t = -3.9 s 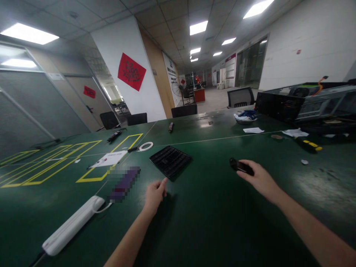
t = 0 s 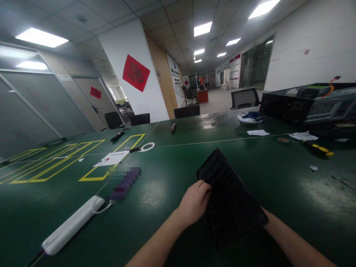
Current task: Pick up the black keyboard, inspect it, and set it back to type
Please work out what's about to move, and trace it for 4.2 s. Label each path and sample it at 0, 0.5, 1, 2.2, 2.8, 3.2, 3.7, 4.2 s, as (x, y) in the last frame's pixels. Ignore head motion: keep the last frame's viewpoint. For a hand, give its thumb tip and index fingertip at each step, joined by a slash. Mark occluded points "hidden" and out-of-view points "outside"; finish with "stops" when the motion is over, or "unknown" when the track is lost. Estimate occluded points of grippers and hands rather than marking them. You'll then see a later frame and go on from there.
black compact keyboard: (231, 199) (231, 198) (209, 177) (162, 156) stops
small black handheld device: hidden hidden hidden (220, 194) (310, 179) (308, 178) (226, 185) (223, 187)
left hand: (209, 193)/(215, 194) (216, 200)/(211, 188) (197, 177)/(192, 172) (169, 181)/(167, 182) (170, 180)/(167, 182) (169, 180)/(167, 183) (160, 161)/(161, 166) (166, 158)/(161, 158)

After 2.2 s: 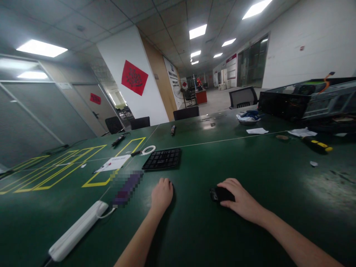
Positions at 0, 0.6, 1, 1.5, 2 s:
small black handheld device: (222, 194) (310, 175) (308, 175) (227, 185) (224, 187)
left hand: (171, 183)/(169, 185) (172, 182)/(169, 185) (171, 183)/(169, 186) (161, 164)/(163, 168) (167, 161)/(162, 161)
right hand: (223, 202)/(218, 188) (308, 177)/(311, 168) (303, 176)/(305, 168) (227, 188)/(226, 176) (225, 192)/(222, 180)

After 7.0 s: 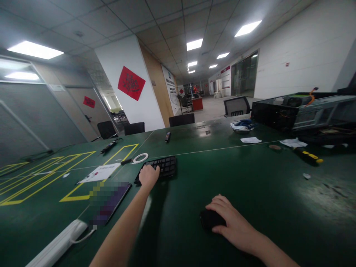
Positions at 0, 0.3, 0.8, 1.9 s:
small black handheld device: (212, 219) (213, 221) (277, 180) (248, 189)
left hand: (158, 168)/(153, 172) (157, 209)/(160, 208) (160, 209)/(160, 210) (143, 189)/(141, 203)
right hand: (215, 232)/(206, 211) (216, 234)/(206, 211) (274, 186)/(275, 172) (246, 194)/(248, 185)

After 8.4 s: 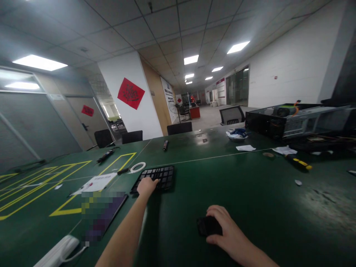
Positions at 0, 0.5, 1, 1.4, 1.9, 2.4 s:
small black handheld device: (209, 226) (209, 226) (240, 190) (299, 198) (262, 191) (214, 212)
left hand: (158, 179)/(152, 183) (160, 206)/(161, 204) (163, 213)/(162, 213) (165, 213)/(162, 211) (159, 207)/(155, 223) (153, 183)/(150, 183)
right hand: (211, 243)/(208, 222) (210, 242)/(208, 221) (238, 196)/(239, 186) (292, 199)/(305, 185) (260, 194)/(262, 188) (213, 221)/(211, 208)

